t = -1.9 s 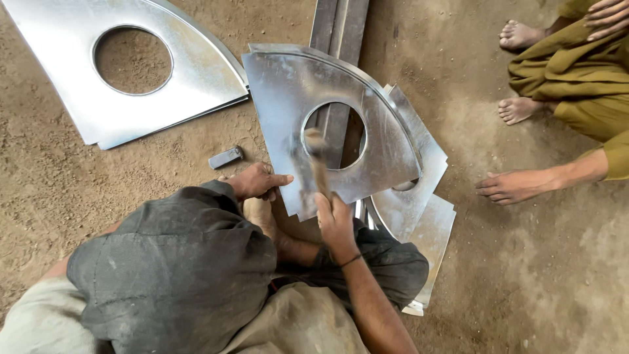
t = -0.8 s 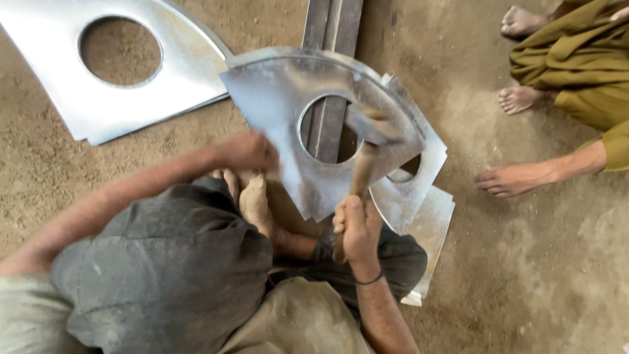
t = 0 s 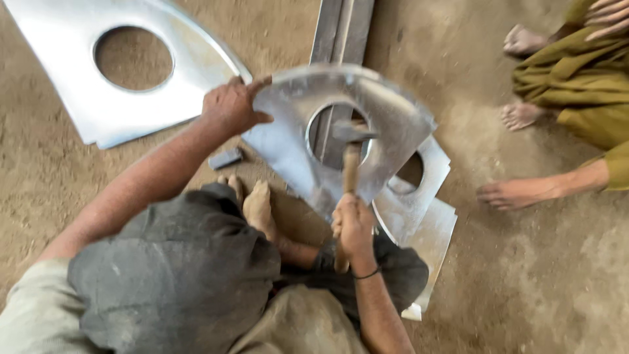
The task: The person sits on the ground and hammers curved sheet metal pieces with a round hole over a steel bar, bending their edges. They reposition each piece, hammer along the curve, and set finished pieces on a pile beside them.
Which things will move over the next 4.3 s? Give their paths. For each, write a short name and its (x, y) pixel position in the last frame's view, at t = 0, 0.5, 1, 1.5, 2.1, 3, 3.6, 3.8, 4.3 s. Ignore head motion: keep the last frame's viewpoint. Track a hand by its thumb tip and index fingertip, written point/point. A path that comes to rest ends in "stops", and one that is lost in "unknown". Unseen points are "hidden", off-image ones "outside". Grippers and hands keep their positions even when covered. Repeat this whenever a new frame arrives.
curved sheet metal piece with round hole: (297, 134) (296, 137) (296, 140) (298, 145) (294, 148) (312, 166) (366, 132) (359, 132) (359, 138)
hammer with wooden handle: (350, 177) (349, 190) (327, 184) (335, 180) (322, 171) (331, 246) (330, 238) stops
left hand: (271, 123)/(268, 77) (270, 132)/(260, 87) (269, 145)/(258, 99) (272, 148)/(258, 102) (271, 153)/(256, 108) (263, 124)/(262, 126) (273, 73)/(252, 35) (247, 77)/(225, 72) (238, 88)/(216, 85)
right hand: (346, 199)/(336, 214) (341, 207)/(334, 218) (330, 204)/(328, 217) (333, 200)/(329, 212) (321, 193)/(321, 207) (341, 237)/(349, 236) (387, 136)/(392, 142) (386, 131)/(384, 142) (386, 130)/(383, 142)

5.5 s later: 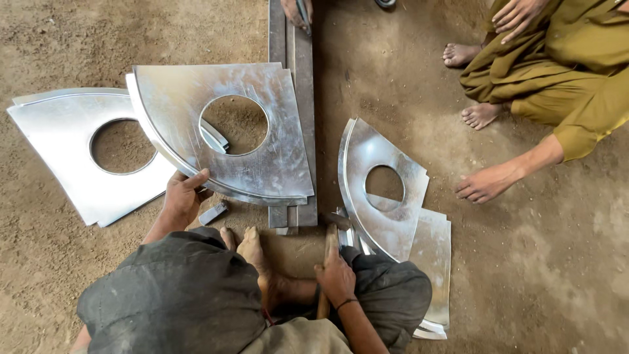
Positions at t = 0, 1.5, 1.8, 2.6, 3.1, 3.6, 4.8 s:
curved sheet metal piece with round hole: (234, 163) (235, 169) (228, 186) (254, 167) (252, 171) (252, 168) (270, 192)
hammer with wooden handle: (329, 256) (322, 237) (345, 246) (361, 172) (342, 134) (310, 154) (333, 261)
left hand: (206, 167)/(206, 160) (206, 172)/(206, 165) (181, 158)/(187, 153) (219, 165)/(209, 172) (218, 168)/(205, 175) (217, 168)/(203, 175) (225, 190)/(227, 201)
right hand: (318, 257)/(337, 233) (325, 245)/(323, 258) (337, 258)/(338, 271) (368, 201)/(354, 204) (351, 153)/(340, 165) (327, 156)/(324, 176) (342, 224)/(337, 226)

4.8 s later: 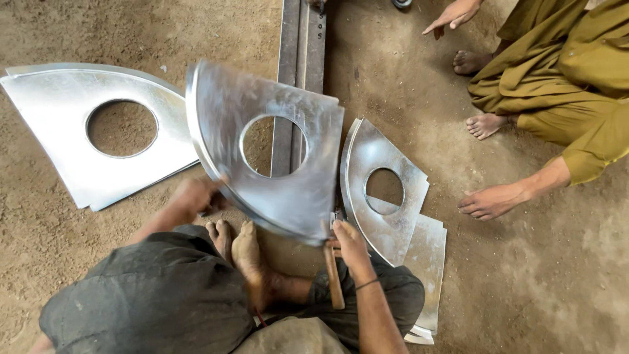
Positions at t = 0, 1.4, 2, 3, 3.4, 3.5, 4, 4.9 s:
curved sheet metal piece with round hole: (270, 187) (314, 160) (95, 108) (117, 117) (128, 119) (127, 119) (119, 178) (119, 178)
hammer with wooden handle: (331, 264) (320, 253) stops
left hand: (225, 181)/(227, 193) (269, 244)/(288, 201) (241, 220)/(231, 178) (171, 159)/(177, 145) (156, 170)/(163, 140) (153, 170)/(162, 140) (150, 243)/(126, 224) (145, 266)/(130, 259)
right hand: (340, 224)/(335, 226) (345, 175)/(356, 180) (349, 198)/(357, 189) (310, 233)/(316, 219) (317, 263)/(327, 237) (323, 272)/(328, 242) (310, 259)/(314, 245) (239, 312)/(242, 301)

